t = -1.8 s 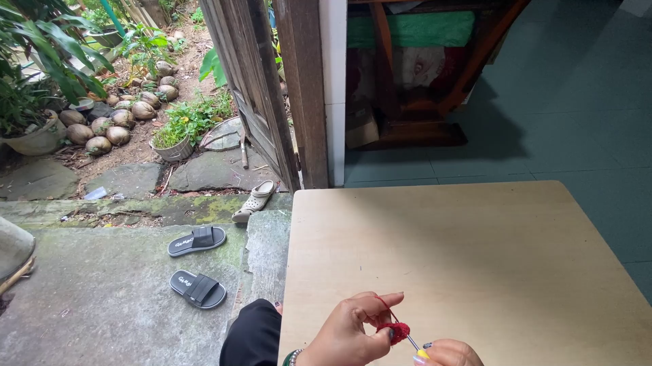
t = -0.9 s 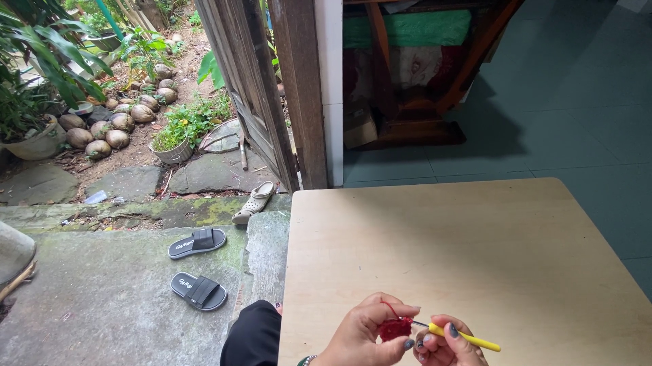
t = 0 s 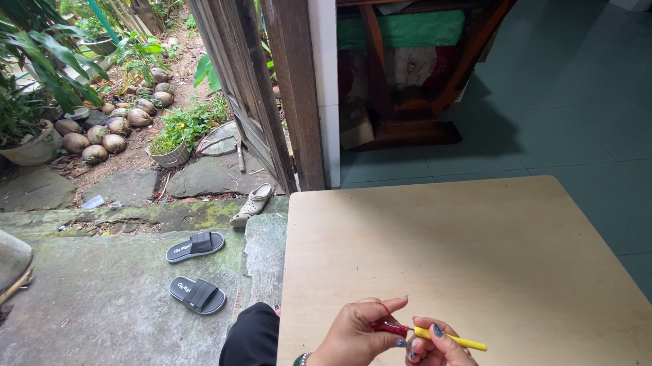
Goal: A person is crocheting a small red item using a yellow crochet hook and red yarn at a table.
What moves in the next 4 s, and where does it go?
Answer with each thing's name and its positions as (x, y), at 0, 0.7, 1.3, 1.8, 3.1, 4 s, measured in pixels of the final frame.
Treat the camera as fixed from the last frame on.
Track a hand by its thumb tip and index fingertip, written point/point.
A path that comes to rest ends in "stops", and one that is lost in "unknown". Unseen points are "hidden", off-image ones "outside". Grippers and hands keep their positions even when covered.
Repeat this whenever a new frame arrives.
yellow crochet hook: (436, 336) (433, 338) (426, 340) (444, 353) (449, 356) (437, 342)
red crochet piece with yarn: (391, 328) (391, 330) (392, 328) (392, 344) (401, 352) (397, 329)
left hand: (405, 342)/(407, 305) (401, 343)/(405, 307) (400, 330)/(396, 301) (398, 357)/(409, 316) (411, 354)/(421, 336) (403, 333)/(407, 317)
right hand: (433, 328)/(417, 322) (429, 330)/(413, 324) (429, 336)/(417, 323) (444, 358)/(426, 347) (442, 350)/(427, 349) (435, 335)/(422, 327)

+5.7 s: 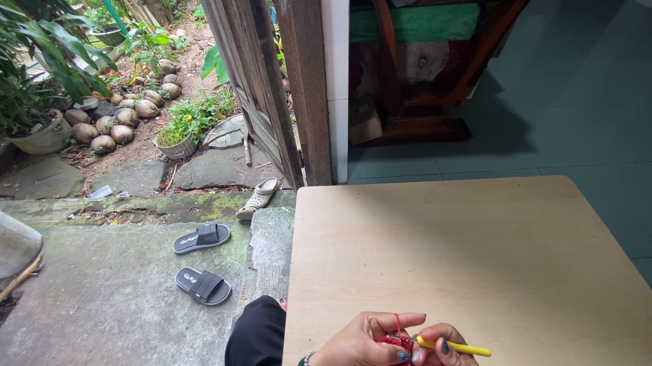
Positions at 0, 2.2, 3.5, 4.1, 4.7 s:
yellow crochet hook: (440, 345) outside (443, 337) (461, 335) (454, 335)
red crochet piece with yarn: (396, 344) (393, 352) (416, 333) (416, 349) (406, 349)
left hand: (406, 352)/(423, 318) outside/(425, 336) (420, 343)/(409, 307) (412, 353)/(421, 327) (407, 347)/(417, 322)
right hand: (441, 342)/(424, 340) outside (451, 341)/(440, 326) (462, 325)/(449, 333) (457, 326)/(444, 333)

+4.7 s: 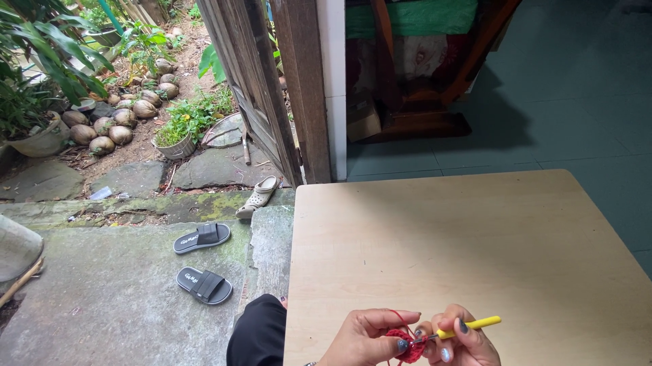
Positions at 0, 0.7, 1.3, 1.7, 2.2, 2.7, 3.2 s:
yellow crochet hook: (455, 330) (438, 352) (412, 350) (436, 345) (459, 340) (442, 335) (436, 330)
red crochet piece with yarn: (406, 346) (401, 334) (399, 340) (396, 335) (411, 343) (396, 325) (391, 324)
left hand: (408, 344)/(418, 318) (401, 334)/(407, 302) (401, 342)/(415, 311) (386, 335)/(411, 310) (400, 343)/(424, 320) (412, 334)/(413, 315) (400, 332)/(406, 308)
right hand: (458, 321)/(445, 329) (436, 343)/(414, 328) (405, 358)/(410, 346) unknown

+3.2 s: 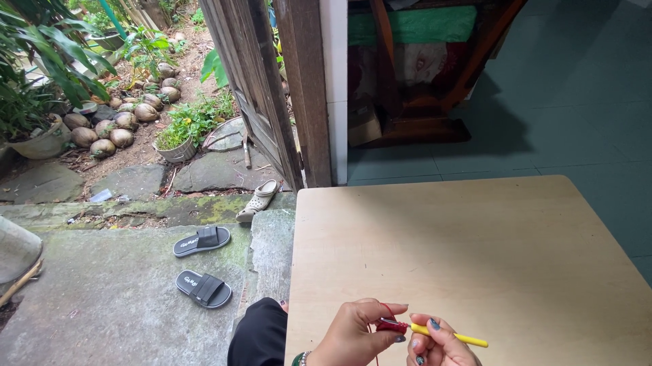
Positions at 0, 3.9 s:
yellow crochet hook: (436, 333) (451, 352)
red crochet piece with yarn: (391, 326) (401, 347)
left hand: (400, 335)/(407, 311) (408, 350)/(420, 318)
right hand: (431, 324)/(414, 319) (445, 345)/(430, 346)

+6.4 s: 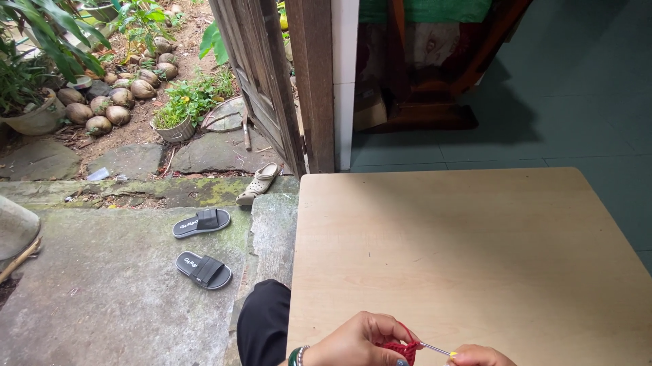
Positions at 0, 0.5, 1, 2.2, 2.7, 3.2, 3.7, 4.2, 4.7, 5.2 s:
yellow crochet hook: (454, 355) (465, 357) (478, 359) hidden hidden (463, 344) (475, 332) (476, 334) (477, 333) (494, 332)
red crochet piece with yarn: (399, 351) (399, 356) (406, 356) (410, 351) (411, 344) (396, 329) (375, 311) (373, 309) (371, 307) (396, 324)
left hand: (404, 361)/(415, 347) outside/(422, 351) (416, 364)/(432, 333) (418, 342)/(417, 352) (411, 335)/(413, 345) (399, 317)/(399, 322) (376, 298)/(382, 300) unknown

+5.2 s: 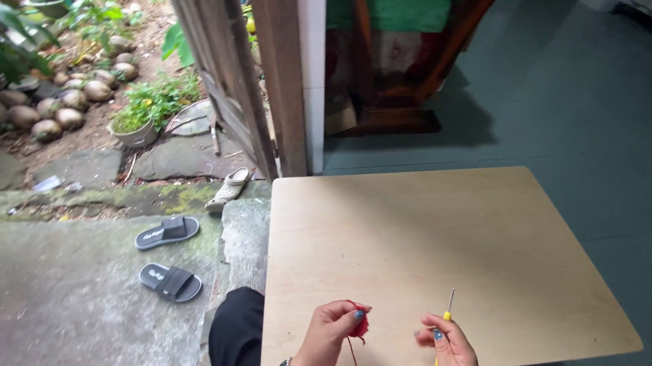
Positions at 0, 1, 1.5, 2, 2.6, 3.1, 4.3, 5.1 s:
yellow crochet hook: (445, 323) (394, 316) (392, 316) (392, 315) (390, 312) (396, 306) stops
red crochet piece with yarn: (359, 323) (360, 342) (361, 347) (359, 346) (353, 338) (347, 329) (354, 334) (354, 335)
left hand: (361, 311)/(363, 319) (366, 338)/(369, 338) (366, 344)/(371, 344) (367, 346)/(368, 346) (362, 337)/(366, 333) (357, 326)/(359, 328) (358, 329)/(365, 327) (361, 326)/(366, 326)
right hand: (436, 334)/(426, 320) (379, 337)/(375, 337) (381, 339)/(377, 340) (391, 341)/(381, 339) (388, 339)/(381, 337) (380, 328)/(375, 327) (384, 333)/(379, 332) (376, 331)/(377, 333)

